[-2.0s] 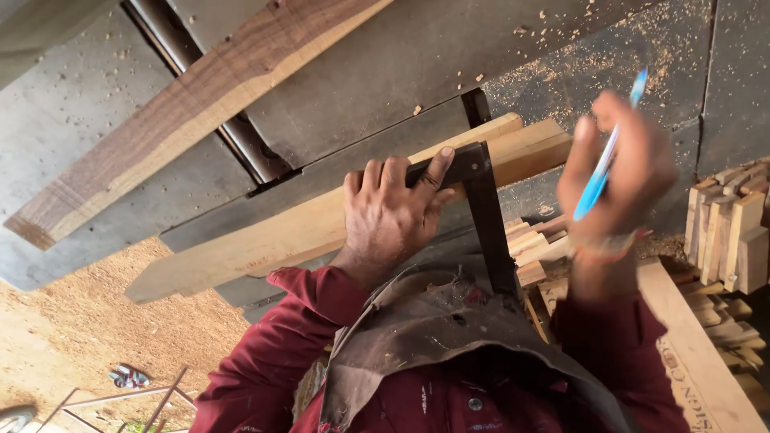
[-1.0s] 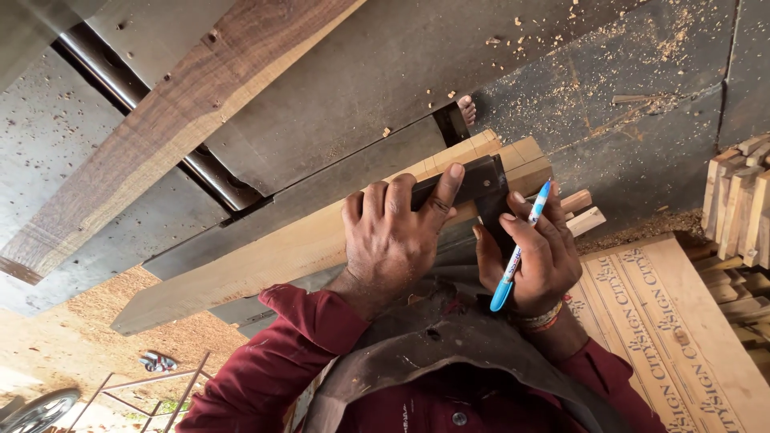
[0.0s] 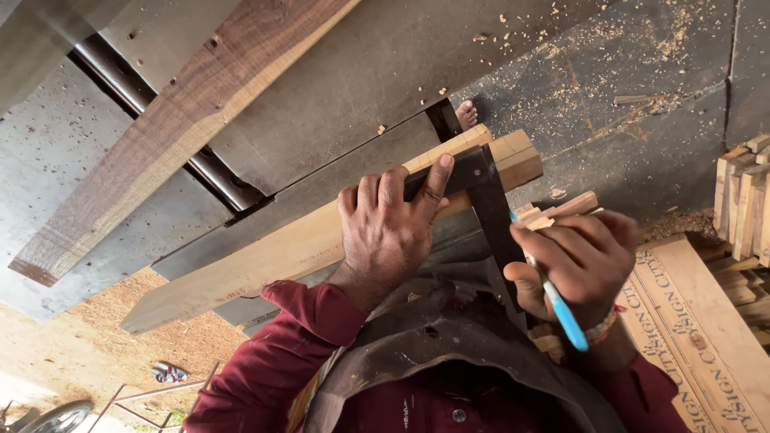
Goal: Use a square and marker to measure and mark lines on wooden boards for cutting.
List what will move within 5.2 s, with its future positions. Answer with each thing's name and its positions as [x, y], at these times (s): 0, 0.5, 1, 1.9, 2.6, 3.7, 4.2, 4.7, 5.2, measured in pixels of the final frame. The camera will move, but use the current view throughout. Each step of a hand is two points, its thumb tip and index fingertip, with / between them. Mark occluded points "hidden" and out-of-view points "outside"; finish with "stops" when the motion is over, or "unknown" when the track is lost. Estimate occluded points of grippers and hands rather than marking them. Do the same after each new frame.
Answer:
black metal try square: [486, 198] [460, 197] [459, 196] [455, 201] [460, 221] hidden outside hidden hidden
blue and white pen: [549, 286] [498, 245] [494, 251] [496, 252] [535, 248] [537, 268] [707, 82] outside outside
pair of light wooden boards: [325, 236] [318, 238] [318, 240] [317, 240] [319, 239] [330, 235] [305, 236] [237, 224] hidden
left hand: [443, 201]/[448, 157] [434, 210]/[422, 164] [434, 205]/[418, 169] [432, 208]/[418, 170] [437, 207]/[420, 168] [460, 205]/[447, 164] [383, 249]/[338, 238] [504, 132]/[503, 94] outside
right hand: [507, 267]/[517, 224] [453, 238]/[484, 209] [448, 238]/[474, 218] [453, 233]/[478, 222] [526, 251]/[516, 185] [504, 260]/[507, 242] [657, 77]/[652, 81] outside outside

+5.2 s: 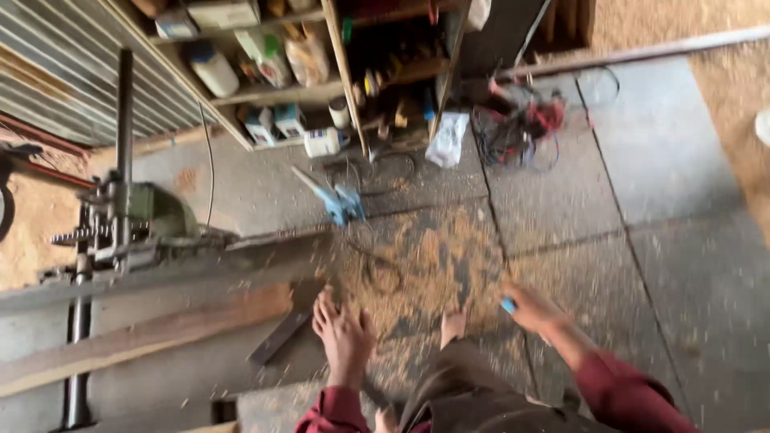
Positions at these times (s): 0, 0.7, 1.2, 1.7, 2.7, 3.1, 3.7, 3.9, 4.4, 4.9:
blue and white pen: [509, 306] outside outside outside outside outside outside outside outside outside
left hand: [364, 313]/[346, 290] [429, 289]/[416, 284] unknown
right hand: [502, 309]/[496, 293] outside outside outside outside outside outside outside outside outside

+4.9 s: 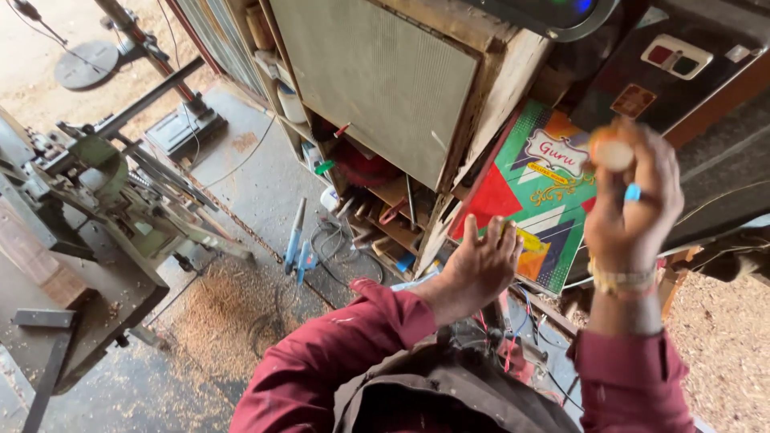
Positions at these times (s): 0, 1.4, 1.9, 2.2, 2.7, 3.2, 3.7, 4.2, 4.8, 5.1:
blue and white pen: [633, 192] outside outside outside outside outside stops
pair of light wooden boards: [158, 346] [158, 346] [158, 346] [158, 346] [158, 346] [36, 415] [4, 413] outside outside outside
small red and yellow glue bottle: [614, 152] [209, 413] outside outside outside outside outside outside outside outside
small white bottle cap: hidden [222, 368] outside [41, 404] [63, 424] outside outside outside outside hidden
left hand: [496, 270]/[523, 235] outside outside outside outside outside outside outside outside outside
right hand: [601, 157]/[618, 136] outside outside outside outside outside outside outside outside outside

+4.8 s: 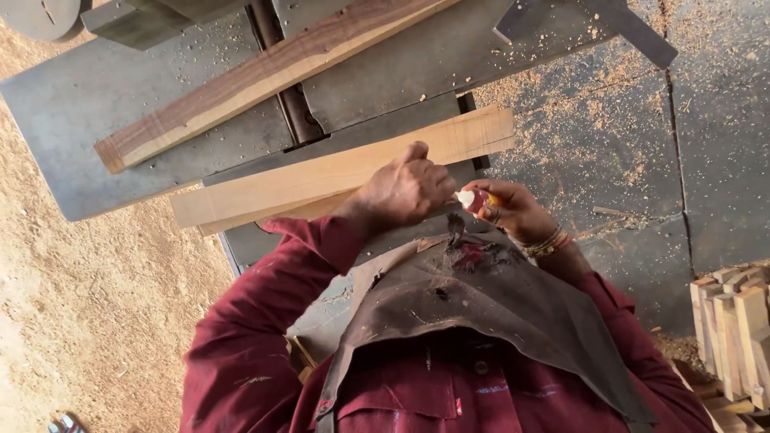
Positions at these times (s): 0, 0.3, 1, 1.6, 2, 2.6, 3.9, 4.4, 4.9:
small red and yellow glue bottle: [479, 201] [479, 189] [532, 159] [516, 155] [516, 154] [503, 157] [498, 159] [508, 157] [479, 179]
small white bottle cap: [454, 195] hidden hidden hidden hidden hidden hidden [317, 178] [327, 177]
left hand: [443, 194]/[438, 192] [441, 188]/[437, 189] [366, 151]/[354, 152] [315, 165]/[314, 158] [309, 160]/[309, 158] [311, 157]/[312, 157] [327, 168]/[324, 166] [341, 177]/[328, 159] [418, 182]/[415, 170]
right hand: [475, 213]/[465, 192] [474, 202]/[469, 180] [518, 165]/[526, 146] [506, 166]/[516, 142] [507, 165]/[516, 141] [498, 167]/[504, 144] [497, 164]/[500, 147] [494, 164]/[503, 142] [467, 195]/[467, 167]

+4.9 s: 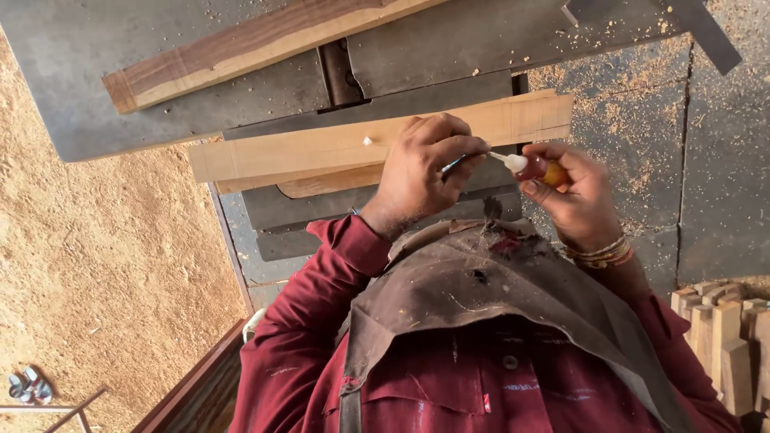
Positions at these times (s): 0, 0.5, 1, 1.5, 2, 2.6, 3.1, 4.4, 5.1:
small red and yellow glue bottle: [535, 168] [527, 169] [532, 170] [530, 168] [463, 178] [405, 223] [412, 215] [689, 60] outside
left hand: [480, 161]/[481, 147] [471, 159]/[472, 150] [464, 154]/[468, 147] [460, 150]/[461, 146] [453, 181]/[465, 161] [405, 216]/[420, 213] [409, 209]/[421, 213] [693, 43]/[708, 44] outside
right hand: [520, 184]/[524, 154] [510, 186]/[515, 154] [513, 187]/[519, 154] [511, 183]/[518, 152] [472, 195]/[475, 167] [447, 172]/[446, 164] [473, 166]/[475, 155] outside outside

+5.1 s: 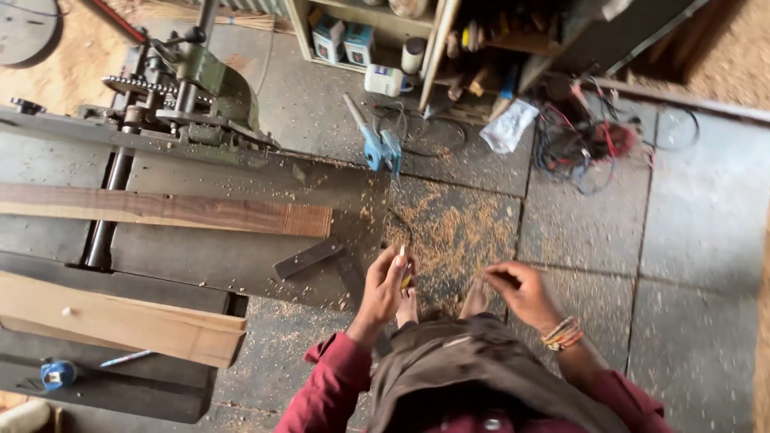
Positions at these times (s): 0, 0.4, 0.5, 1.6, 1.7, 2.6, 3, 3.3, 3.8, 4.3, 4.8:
small red and yellow glue bottle: [404, 271] [389, 265] [412, 245] [445, 186] [437, 188] [430, 176] [433, 173] [429, 179] [476, 135] [492, 117] [493, 116]
wide flat-bladed chisel: hidden hidden hidden hidden hidden [442, 41] [453, 61] [473, 54] [528, 97] [543, 122] [545, 122]
left hand: [402, 257]/[413, 260] [378, 259]/[390, 256] [396, 236]/[409, 233] [431, 185]/[437, 183] [422, 187]/[428, 184] [425, 171]/[430, 174] [429, 169]/[437, 173] [425, 175]/[433, 178] [478, 127]/[476, 129] [495, 109]/[492, 107] [496, 112]/[491, 102]
right hand: [489, 281]/[485, 273] [498, 147]/[495, 141] [512, 117]/[511, 117] [444, 72]/[438, 74] [437, 68]/[433, 70] [447, 47]/[453, 40] [460, 60]/[458, 70] [485, 64]/[477, 73] [548, 94]/[520, 102] [571, 104]/[540, 123] [574, 105]/[543, 124]

